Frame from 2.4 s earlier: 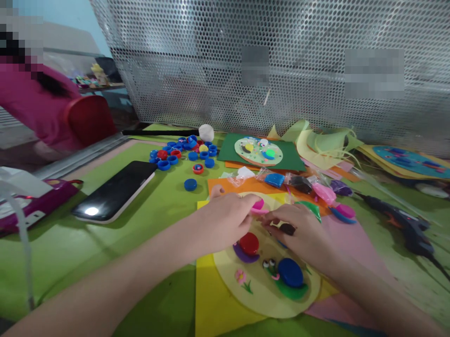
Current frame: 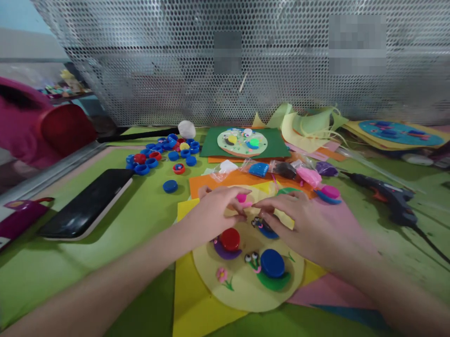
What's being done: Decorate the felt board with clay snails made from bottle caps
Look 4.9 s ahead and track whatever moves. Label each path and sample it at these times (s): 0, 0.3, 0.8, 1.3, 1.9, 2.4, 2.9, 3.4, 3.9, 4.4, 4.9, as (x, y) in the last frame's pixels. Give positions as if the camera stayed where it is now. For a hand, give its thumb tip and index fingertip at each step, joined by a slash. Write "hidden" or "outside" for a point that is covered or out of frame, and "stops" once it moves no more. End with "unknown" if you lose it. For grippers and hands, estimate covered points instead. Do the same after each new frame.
left hand: (242, 215)/(251, 192) (241, 217)/(250, 198) (237, 213)/(248, 195) (232, 210)/(248, 196) (238, 219)/(253, 199) (236, 216)/(249, 196) (234, 211)/(250, 198) (237, 211)/(249, 198) (227, 216)/(247, 191) stops
right hand: (267, 211)/(256, 212) (266, 214)/(254, 211) (265, 216)/(253, 212) (264, 221)/(251, 216) (264, 221)/(253, 208) (265, 220)/(252, 209) (261, 226)/(247, 214) (260, 232)/(243, 218) (262, 228)/(247, 210) stops

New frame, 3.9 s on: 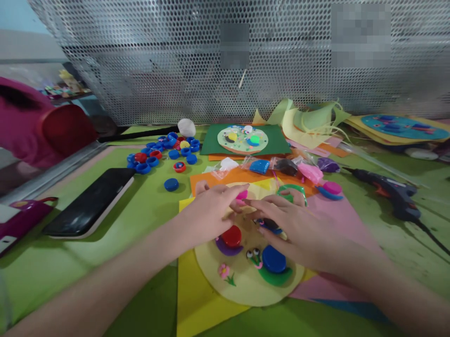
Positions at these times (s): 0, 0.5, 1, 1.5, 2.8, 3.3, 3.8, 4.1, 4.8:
left hand: (228, 213)/(248, 188) (225, 214)/(245, 185) (227, 215)/(247, 187) (225, 212)/(242, 187) (226, 213)/(242, 189) (225, 214)/(240, 190) (230, 218)/(251, 188) (231, 219)/(252, 187) (228, 218)/(255, 180)
right hand: (263, 224)/(248, 207) (264, 225)/(247, 207) (262, 222)/(245, 210) (263, 221)/(244, 200) (265, 216)/(247, 202) (265, 218)/(245, 204) (271, 212)/(253, 201) (272, 213)/(255, 203) (267, 221)/(248, 212)

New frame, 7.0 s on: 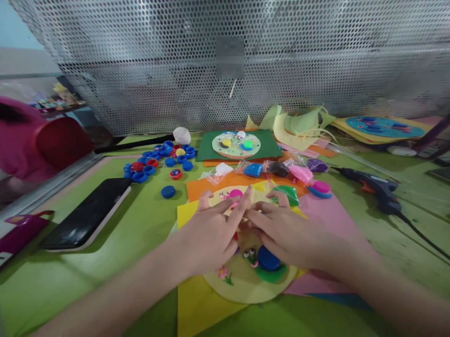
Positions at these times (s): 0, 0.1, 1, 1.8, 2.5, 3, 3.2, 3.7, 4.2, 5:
left hand: (228, 229)/(253, 192) (232, 234)/(252, 194) (220, 222)/(244, 179) (227, 227)/(256, 188) (227, 231)/(254, 188) (235, 239)/(261, 197) (241, 247)/(267, 202) (241, 243)/(264, 195) (234, 236)/(256, 189) (236, 240)/(268, 201)
right hand: (262, 228)/(247, 225) (262, 228)/(247, 226) (283, 192)/(266, 180) (285, 191)/(270, 180) (286, 189)/(272, 183) (284, 191)/(271, 185) (282, 191)/(272, 188) (281, 193)/(270, 188) (280, 195)/(271, 193) (280, 197)/(271, 196)

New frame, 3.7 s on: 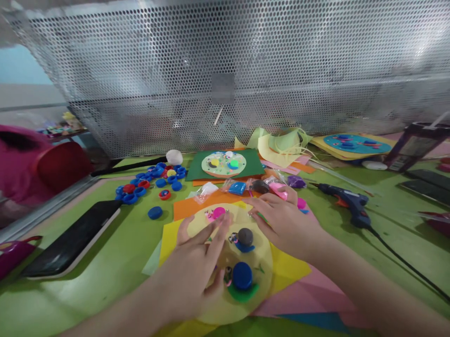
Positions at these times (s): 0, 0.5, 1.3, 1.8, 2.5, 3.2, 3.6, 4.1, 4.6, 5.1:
left hand: (217, 264)/(234, 216) (210, 257)/(227, 210) (212, 261)/(239, 221) (215, 267)/(242, 225) (213, 266)/(238, 221) (219, 250)/(239, 217) (221, 246)/(235, 210) (226, 242)/(244, 208) (227, 240)/(245, 209) (221, 227)/(216, 193)
right hand: (255, 212)/(248, 207) (254, 214)/(249, 212) (255, 216)/(249, 215) (254, 216)/(252, 217) (254, 217)/(249, 217) (255, 219)/(245, 214) (255, 220)/(247, 218) (256, 222)/(252, 224) stops

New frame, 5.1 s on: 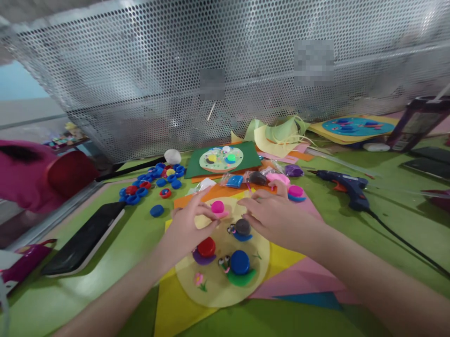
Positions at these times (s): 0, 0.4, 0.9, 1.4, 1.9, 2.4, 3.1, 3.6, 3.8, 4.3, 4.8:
left hand: (217, 220)/(211, 188) (219, 219)/(215, 192) (220, 221)/(216, 188) (225, 228)/(225, 204) (222, 227)/(218, 192) (222, 231)/(228, 228) (223, 234)/(205, 181) (222, 236)/(201, 180) (222, 235)/(202, 182) (219, 218)/(213, 192) (220, 223)/(217, 199)
right hand: (251, 214)/(246, 214) (246, 217)/(241, 215) (233, 233)/(221, 205) (230, 235)/(220, 202) (232, 235)/(222, 199) (232, 241)/(223, 202) (227, 248)/(218, 206) (228, 250)/(219, 207) (226, 251)/(219, 207) (244, 201)/(238, 189) (242, 208)/(236, 197)

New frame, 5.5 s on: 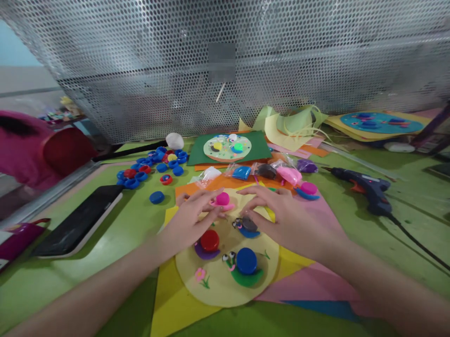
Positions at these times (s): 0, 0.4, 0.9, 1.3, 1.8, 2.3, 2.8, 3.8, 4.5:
green clay in a clear plastic bag: (273, 194) (273, 194) (273, 194) (273, 194) (273, 194) (273, 194) (273, 194) (271, 197) (248, 209)
left hand: (216, 207)/(225, 193) (217, 205)/(228, 195) (217, 206)/(227, 198) (217, 205)/(226, 202) (215, 206)/(224, 202) (216, 209)/(224, 208) (219, 214)/(224, 210) (210, 210)/(220, 197) (216, 213)/(202, 179)
right hand: (252, 212)/(239, 199) (240, 228)/(226, 209) (239, 229)/(224, 207) (236, 229)/(222, 203) (236, 229)/(220, 203) (236, 231)/(222, 207) (239, 230)/(223, 206) (263, 194)/(256, 178) (246, 221)/(238, 195)

